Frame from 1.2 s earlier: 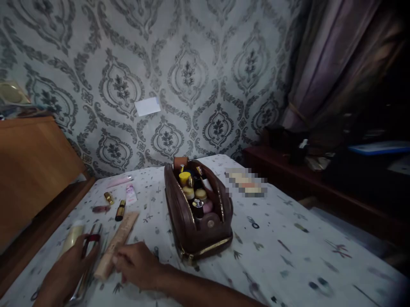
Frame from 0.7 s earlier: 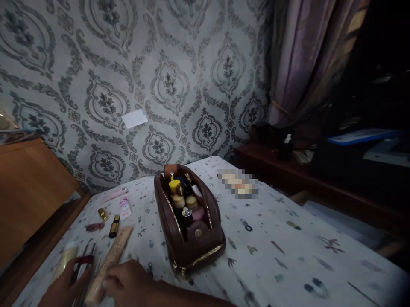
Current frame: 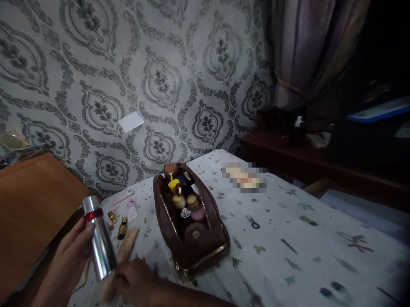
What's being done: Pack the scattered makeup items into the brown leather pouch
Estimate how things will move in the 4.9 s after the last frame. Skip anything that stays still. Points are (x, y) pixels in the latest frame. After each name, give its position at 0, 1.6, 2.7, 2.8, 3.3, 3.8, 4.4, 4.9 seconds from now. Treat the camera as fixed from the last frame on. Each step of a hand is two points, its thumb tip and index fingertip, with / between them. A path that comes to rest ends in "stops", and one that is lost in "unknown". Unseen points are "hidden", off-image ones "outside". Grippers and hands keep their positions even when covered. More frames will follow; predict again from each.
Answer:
silver bottle with red band: (99, 238) (168, 189) (167, 193) (167, 193) (168, 193) (166, 195) (168, 208) hidden
left hand: (97, 221)/(99, 213) (171, 187)/(166, 171) (168, 186)/(163, 173) (166, 186)/(163, 175) (164, 186)/(173, 178) (165, 174)/(160, 172) (164, 184)/(162, 185) (165, 180)/(164, 184)

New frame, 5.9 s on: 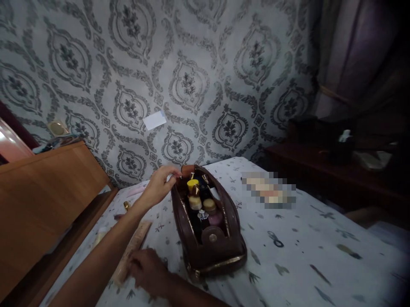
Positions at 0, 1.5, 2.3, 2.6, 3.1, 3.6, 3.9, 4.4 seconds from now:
large peach cosmetic tube: (133, 250) (132, 248) (128, 248) (132, 245) (130, 244) (122, 246) (119, 242) (121, 239)
left hand: (173, 176)/(180, 177) (135, 245)/(133, 244) (126, 241)/(129, 241) (127, 242)/(130, 241) (125, 242)/(128, 243) (121, 241)/(127, 237) (115, 241)/(123, 233) (116, 242)/(123, 231)
right hand: (132, 265)/(126, 276) (138, 257)/(133, 258) (129, 249)/(133, 251) (129, 247)/(141, 240) (128, 256)/(137, 237) (126, 254)/(131, 242) (131, 243)/(135, 247) (124, 255)/(136, 239)

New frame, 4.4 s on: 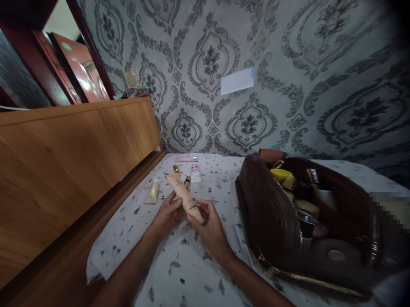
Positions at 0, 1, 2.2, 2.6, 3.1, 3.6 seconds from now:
large peach cosmetic tube: (186, 199) (194, 225) (188, 208) (187, 208) (186, 203) (184, 206)
left hand: (183, 199)/(184, 191) (192, 214)/(195, 201) (180, 197)/(178, 191) (180, 196)/(178, 191) (179, 196)/(179, 190) (175, 192)/(178, 194)
right hand: (189, 214)/(197, 204) (207, 198)/(208, 198) (195, 208)/(192, 202) (195, 208)/(190, 202) (188, 224)/(189, 201) (192, 212)/(188, 203)

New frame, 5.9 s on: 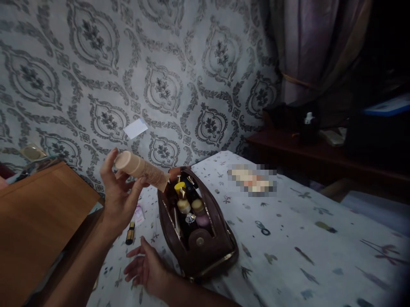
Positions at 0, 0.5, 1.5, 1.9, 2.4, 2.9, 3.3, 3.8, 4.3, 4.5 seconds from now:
large peach cosmetic tube: (142, 171) (159, 181) (172, 192) (170, 197) (177, 214) (178, 220) (179, 220) (177, 218) (175, 216) (174, 215)
left hand: (149, 179)/(117, 149) (160, 188)/(148, 166) (170, 194)/(178, 180) (167, 198)/(170, 184) (175, 220)/(176, 210) (174, 227)/(183, 215) (174, 223)/(182, 213) (173, 220)/(176, 220) (177, 223)/(175, 216) (170, 201)/(170, 206)

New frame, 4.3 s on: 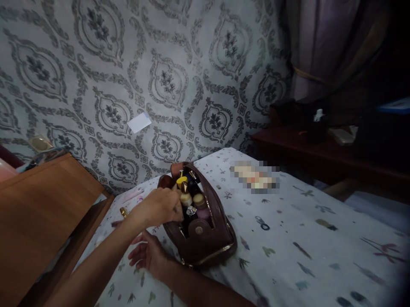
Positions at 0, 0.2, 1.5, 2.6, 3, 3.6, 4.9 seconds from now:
large peach cosmetic tube: (177, 208) (176, 207) (172, 202) (170, 195) (170, 194) (172, 195) (173, 196)
left hand: (179, 214)/(177, 208) (173, 194)/(173, 199) (151, 202)/(157, 201) (156, 225)/(162, 215) (157, 226)/(163, 217) stops

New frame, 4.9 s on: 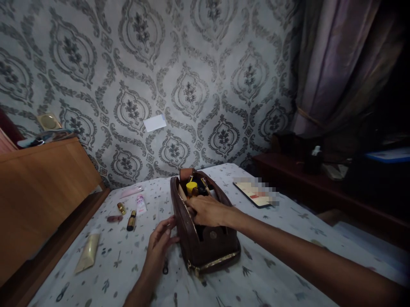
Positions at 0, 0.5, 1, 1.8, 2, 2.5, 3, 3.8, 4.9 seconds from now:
small dark bottle with gold cap: (131, 221) (131, 221) (131, 221) (131, 221) (131, 221) (131, 221) (130, 227) (137, 229) (138, 241)
left hand: (169, 227)/(173, 220) (169, 228)/(174, 220) (169, 228)/(174, 221) (130, 221)/(130, 221) (128, 220)/(125, 222) (132, 221)/(126, 222) (129, 228)/(126, 228) (135, 235)/(138, 234) (129, 230)/(132, 232)
right hand: (195, 219)/(189, 215) (191, 224)/(189, 219) (189, 198)/(192, 209) (147, 265)/(139, 267) (147, 266)/(138, 267) (147, 273)/(138, 270) (146, 263)/(141, 265) (135, 235)/(138, 227) (134, 246)/(135, 245)

